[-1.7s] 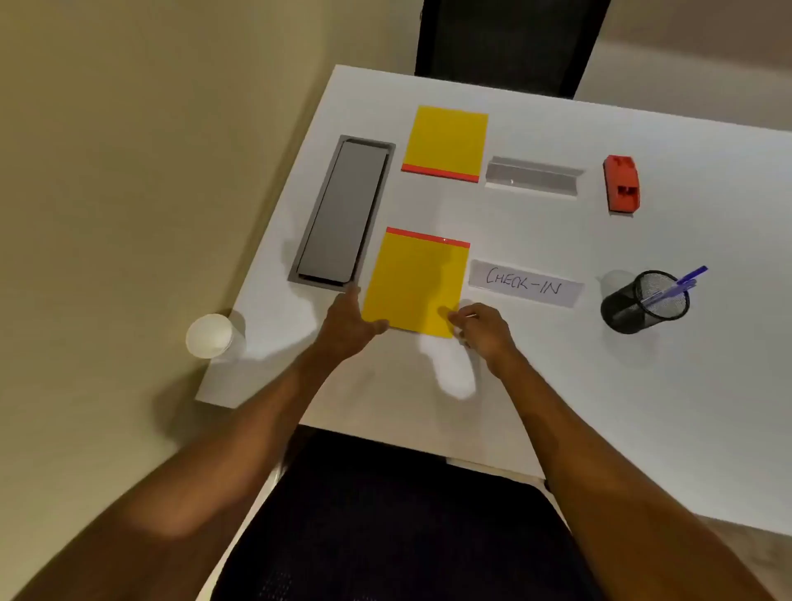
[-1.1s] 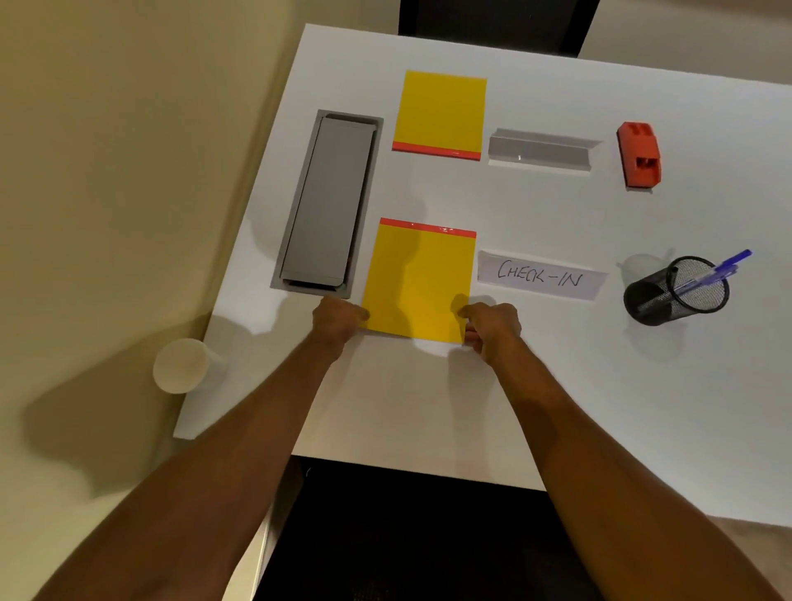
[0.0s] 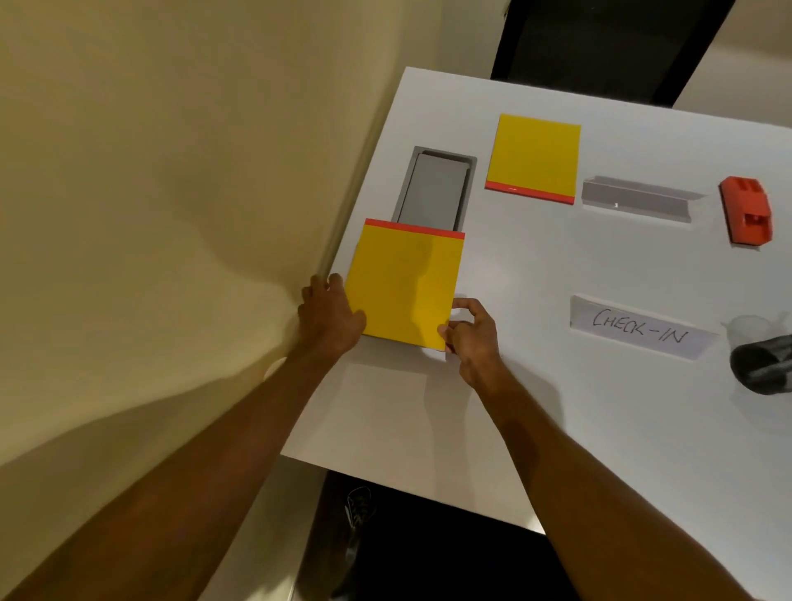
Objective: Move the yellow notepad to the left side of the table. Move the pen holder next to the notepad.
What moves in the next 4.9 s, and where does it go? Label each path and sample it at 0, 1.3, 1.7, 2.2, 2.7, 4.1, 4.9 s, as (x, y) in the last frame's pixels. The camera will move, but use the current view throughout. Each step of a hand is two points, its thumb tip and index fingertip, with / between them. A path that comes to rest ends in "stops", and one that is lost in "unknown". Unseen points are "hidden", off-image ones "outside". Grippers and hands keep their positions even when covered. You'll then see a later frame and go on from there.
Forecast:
yellow notepad with red binding: (403, 284) (384, 290) (388, 296) stops
black mesh pen holder: (766, 364) (766, 364) (766, 364) (766, 364) (786, 357) (544, 292) (401, 236)
left hand: (359, 310)/(337, 282) (392, 334)/(379, 290) (472, 319)/(459, 270) (594, 392)/(585, 347) (625, 408)/(606, 359) (548, 349)/(521, 280) (431, 271)/(391, 235)
right hand: (449, 334)/(447, 307) (430, 323)/(438, 312) (505, 325)/(513, 313) (715, 404)/(764, 415) (743, 364)/outside (523, 329)/(579, 274) (478, 278)/(491, 259)

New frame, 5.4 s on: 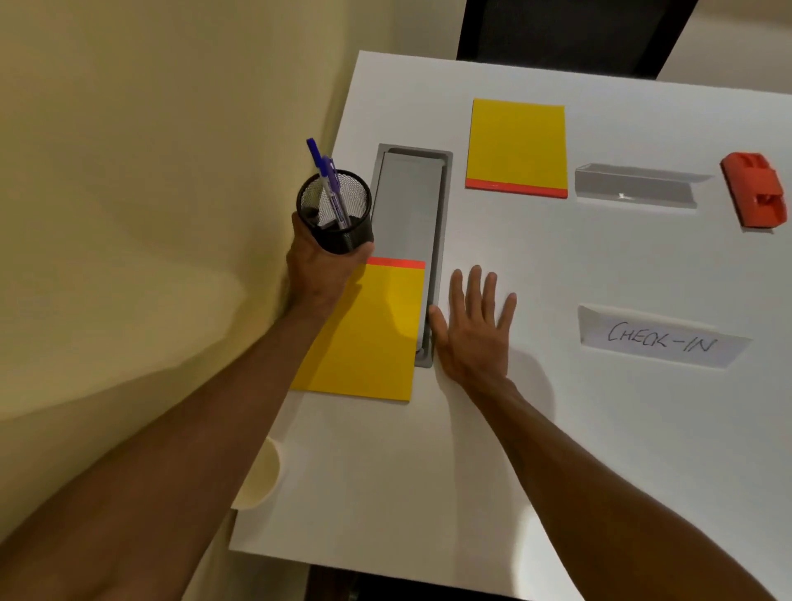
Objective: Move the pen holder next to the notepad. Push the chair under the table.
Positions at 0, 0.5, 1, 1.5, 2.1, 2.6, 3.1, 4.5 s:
left hand: (372, 247)/(319, 211) (360, 227)/(297, 205) (362, 229)/(298, 208) (361, 236)/(300, 214) (385, 282)/(321, 243) (567, 417)/(521, 315) outside unknown
right hand: (436, 312)/(464, 276) (434, 308)/(462, 273) (434, 308)/(464, 274) (433, 308)/(464, 274) (463, 322)/(482, 282) (614, 431)/(630, 354) outside unknown

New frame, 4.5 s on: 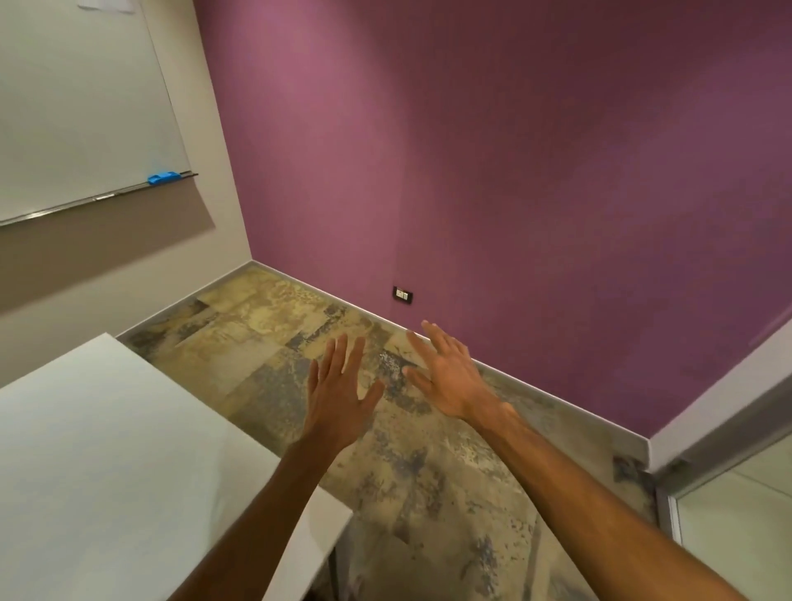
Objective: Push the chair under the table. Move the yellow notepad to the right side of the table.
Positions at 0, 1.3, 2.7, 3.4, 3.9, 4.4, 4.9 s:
left hand: (381, 375)/(358, 334) (230, 217)/(203, 202) outside outside outside outside outside
right hand: (408, 367)/(412, 328) (244, 214)/(235, 200) outside outside outside outside outside

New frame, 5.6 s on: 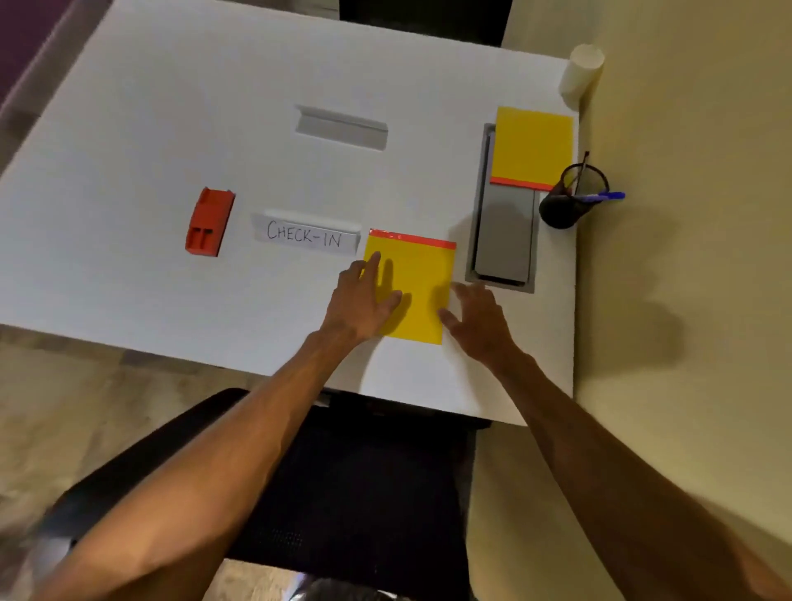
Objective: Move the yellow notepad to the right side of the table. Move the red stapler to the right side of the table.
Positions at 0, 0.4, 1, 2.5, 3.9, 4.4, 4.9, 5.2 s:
yellow notepad with red binding: (410, 285) (408, 284) (406, 287) (517, 352) stops
left hand: (399, 289)/(373, 253) (385, 310)/(366, 298) (354, 307)/(362, 295) (478, 366)/(477, 360) (351, 304)/(335, 285) (246, 284)/(218, 266) (234, 267)/(184, 250) (220, 243)/(186, 236)
right hand: (439, 310)/(453, 287) (442, 309)/(450, 305) (441, 313)/(450, 314) (557, 377)/(560, 373) (399, 317)/(412, 293) (287, 314)/(292, 280) (270, 304)/(276, 268) (271, 304)/(277, 268)

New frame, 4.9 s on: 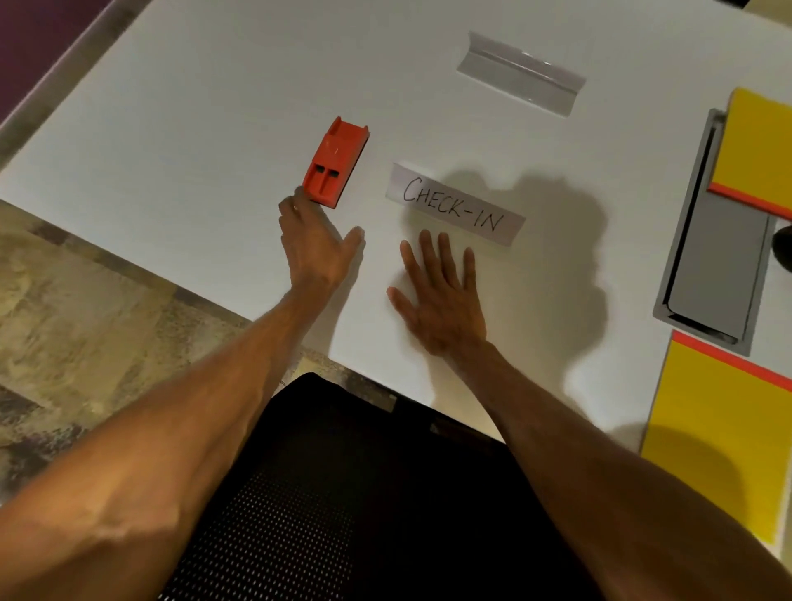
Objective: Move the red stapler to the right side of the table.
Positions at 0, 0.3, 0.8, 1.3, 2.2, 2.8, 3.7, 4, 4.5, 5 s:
red stapler: (335, 161) (338, 159) (350, 183) (425, 177) (782, 321) (787, 316) stops
left hand: (359, 229)/(303, 193) (346, 194)/(306, 175) (355, 215)/(326, 204) (430, 220)/(391, 191) (687, 355)/(675, 294) (659, 343)/(647, 284) (707, 328)/(686, 264) (746, 326)/(738, 237) outside/(745, 182) outside/(322, 310)
right hand: (396, 288)/(412, 242) (396, 289)/(411, 243) (396, 288)/(410, 243) (454, 248)/(458, 232) outside outside outside outside (791, 367)/outside (625, 546)/(694, 359)

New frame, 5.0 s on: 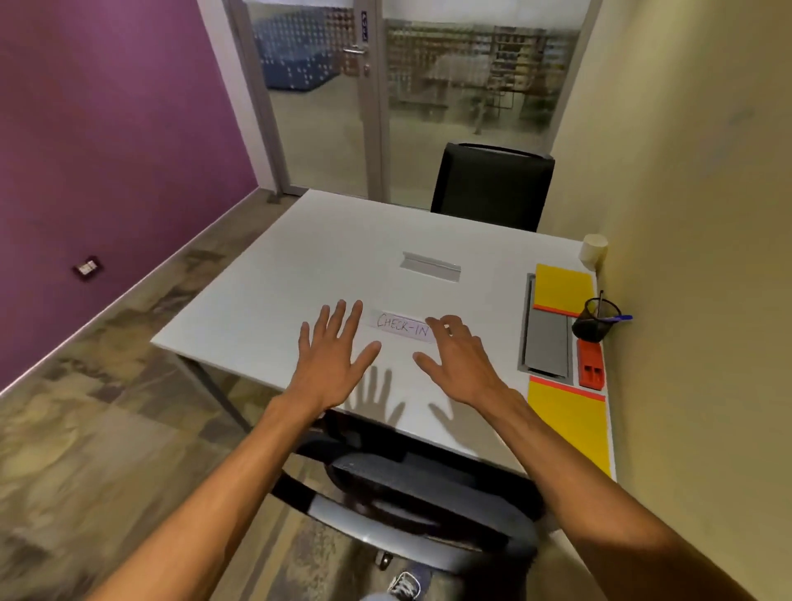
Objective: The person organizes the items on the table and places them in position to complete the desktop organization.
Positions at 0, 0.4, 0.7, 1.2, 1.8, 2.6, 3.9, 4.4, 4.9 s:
left hand: (375, 341)/(356, 300) (256, 366)/(227, 325) (153, 366)/(122, 334) outside outside (30, 186)/(31, 173) (219, 111)/(225, 99) (281, 96)/(289, 87) (338, 89)/(348, 82)
right hand: (418, 352)/(431, 319) (311, 365)/(323, 325) (211, 363)/(223, 325) (56, 331)/(70, 302) (16, 264)/(26, 243) (64, 190)/(79, 178) (237, 116)/(251, 112) (293, 104)/(306, 102) (346, 101)/(359, 101)

